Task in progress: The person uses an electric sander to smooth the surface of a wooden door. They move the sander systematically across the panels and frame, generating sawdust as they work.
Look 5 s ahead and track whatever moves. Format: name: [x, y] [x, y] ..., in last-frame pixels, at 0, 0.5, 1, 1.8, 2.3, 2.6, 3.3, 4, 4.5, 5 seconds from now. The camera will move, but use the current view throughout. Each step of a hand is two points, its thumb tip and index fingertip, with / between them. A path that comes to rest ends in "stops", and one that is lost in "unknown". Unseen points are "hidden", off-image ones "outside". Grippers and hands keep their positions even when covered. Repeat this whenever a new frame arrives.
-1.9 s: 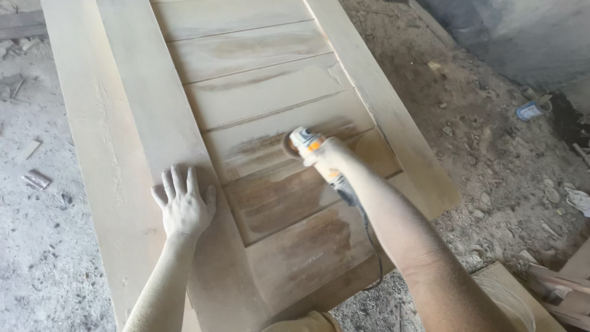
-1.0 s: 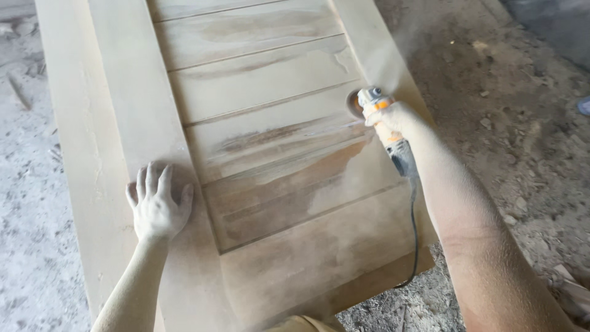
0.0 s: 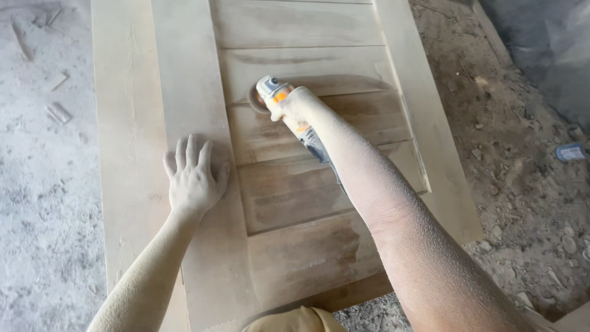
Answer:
orange and grey electric disc sander: [290, 114] [372, 114] [415, 121] [311, 137] [372, 138] [405, 132] [281, 121] [246, 132] [286, 137] [348, 134]
left hand: [225, 166]/[206, 143] [234, 170]/[214, 144] [235, 168]/[216, 143] [234, 175]/[216, 150] [241, 179]/[222, 155] [241, 175]/[221, 152] [220, 172]/[203, 147] [203, 163]/[192, 139] [227, 183]/[212, 156] [237, 187]/[222, 163]
right hand: [276, 120]/[287, 106] [356, 112]/[364, 103] [399, 115]/[404, 112] [297, 136]/[308, 123] [355, 140]/[363, 131] [389, 130]/[393, 127] [259, 112]/[270, 107] [224, 122]/[236, 116] [265, 122]/[275, 116] [329, 131]/[337, 122]

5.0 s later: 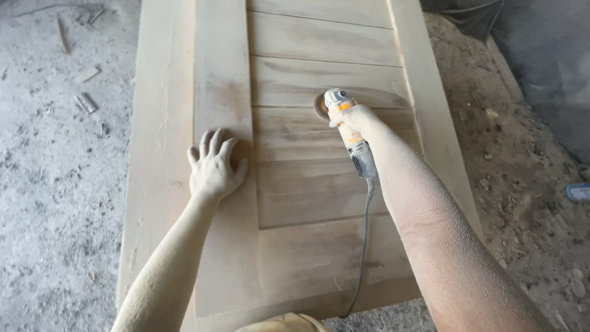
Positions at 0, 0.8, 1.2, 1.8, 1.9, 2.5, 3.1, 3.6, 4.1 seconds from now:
orange and grey electric disc sander: [349, 130] [415, 119] [415, 123] [308, 126] [297, 126] [275, 134] [340, 129] [404, 118] [436, 130]
left hand: [243, 162]/[232, 140] [243, 143]/[233, 121] [244, 142]/[233, 119] [236, 147]/[225, 123] [233, 146]/[222, 122] [229, 146]/[218, 122] [240, 149]/[228, 125] [251, 140]/[241, 116] [252, 137]/[243, 114]
right hand: [332, 125]/[340, 120] [399, 111]/[403, 110] [400, 114]/[404, 113] [288, 117]/[298, 115] [277, 121]/[288, 117] [254, 127]/[266, 122] [321, 125]/[323, 116] [388, 113]/[394, 111] [420, 123]/[423, 121]

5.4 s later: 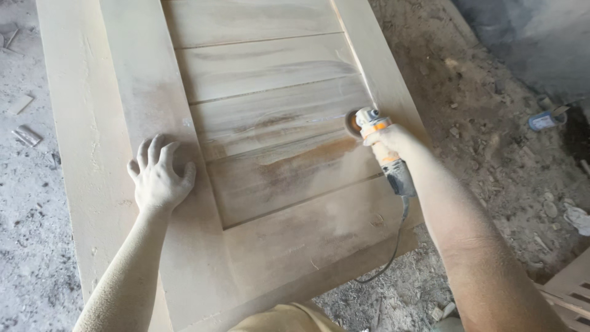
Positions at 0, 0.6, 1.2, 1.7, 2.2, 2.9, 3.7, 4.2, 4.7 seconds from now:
orange and grey electric disc sander: [383, 148] [366, 129] [297, 150] [383, 137] [310, 132] [226, 161] [235, 179] [288, 158] [377, 138]
left hand: [191, 168]/[175, 145] [189, 167]/[173, 143] [180, 163]/[166, 141] [190, 172]/[173, 149] [185, 176]/[170, 156] [172, 170]/[163, 147] [176, 172]/[164, 149] [182, 185]/[177, 170] [207, 185]/[201, 168]
right hand: [366, 145]/[370, 141] [349, 127]/[353, 119] [287, 148]/[296, 137] [366, 136]/[369, 132] [292, 131]/[299, 122] [203, 155]/[216, 150] [211, 174]/[224, 164] [268, 154]/[271, 147] [360, 133]/[363, 128]

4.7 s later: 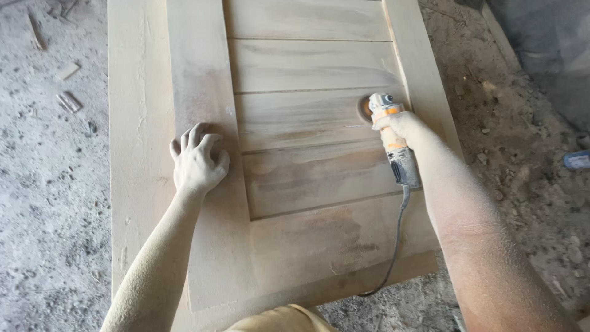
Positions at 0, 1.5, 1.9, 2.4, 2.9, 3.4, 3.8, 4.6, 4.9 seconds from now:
orange and grey electric disc sander: [392, 136] [285, 157] [350, 150] [418, 142] [339, 142] [339, 143] [409, 133] [421, 140] [405, 167]
left hand: [222, 155]/[218, 138] [212, 150]/[207, 135] [221, 148]/[217, 135] [223, 146]/[217, 131] [219, 148]/[211, 134] [212, 145]/[207, 132] [224, 148]/[211, 127] [222, 140]/[209, 121] [221, 141]/[206, 121]
right hand: [375, 129]/[379, 125] [266, 159]/[281, 150] [330, 146]/[340, 138] [401, 132]/[404, 128] [321, 140]/[329, 127] [320, 142]/[328, 130] [393, 126]/[396, 122] [403, 134]/[405, 131] [386, 162]/[390, 158]

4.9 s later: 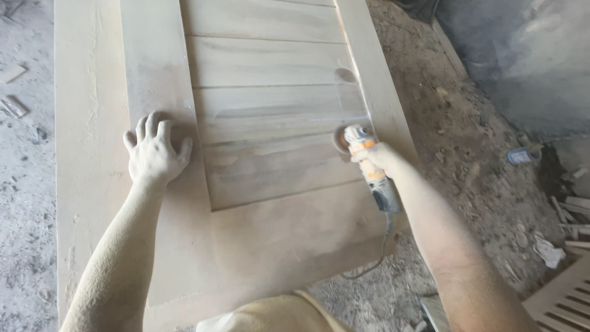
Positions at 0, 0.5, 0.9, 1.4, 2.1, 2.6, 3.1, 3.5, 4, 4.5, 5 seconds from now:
orange and grey electric disc sander: [371, 165] [294, 170] [371, 165] [388, 160] [385, 187] [322, 185] [362, 181] [396, 170] [371, 160] [329, 178] [393, 160]
left hand: [188, 143]/[172, 124] [176, 136]/[162, 122] [179, 138]/[169, 121] [178, 133]/[167, 115] [179, 128]/[167, 113] [178, 130]/[162, 113] [179, 130]/[165, 112] [179, 131]/[166, 116] [180, 136]/[165, 120] [183, 134]/[171, 120] [179, 140]/[167, 127]
right hand: [353, 160]/[356, 157] [281, 179]/[290, 166] [354, 164]/[361, 159] [373, 157]/[378, 152] [369, 184]/[374, 179] [306, 194]/[316, 183] [346, 187]/[354, 176] [380, 170]/[383, 164] [354, 163]/[361, 156] [315, 188]/[326, 176] [375, 160]/[378, 154]

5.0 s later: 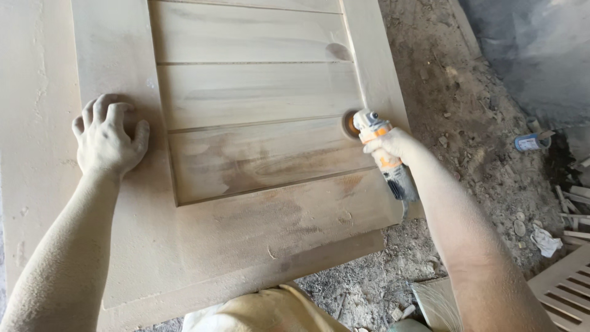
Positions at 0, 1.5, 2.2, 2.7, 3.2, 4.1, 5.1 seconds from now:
orange and grey electric disc sander: [383, 151] [318, 192] [267, 193] [341, 187] [191, 190] [151, 164] [250, 182]
left hand: [143, 127]/[128, 112] [124, 113]/[122, 106] [91, 108]/[114, 113] [129, 119]/[134, 119] [168, 244]/[175, 184] [132, 191]/[130, 140] [215, 200]/[229, 151]
right hand: [365, 151]/[369, 144] [299, 191]/[308, 178] [244, 197]/[263, 186] [325, 174]/[333, 171] [170, 174]/[191, 171] [161, 149]/[166, 152] [259, 161]/[263, 170]

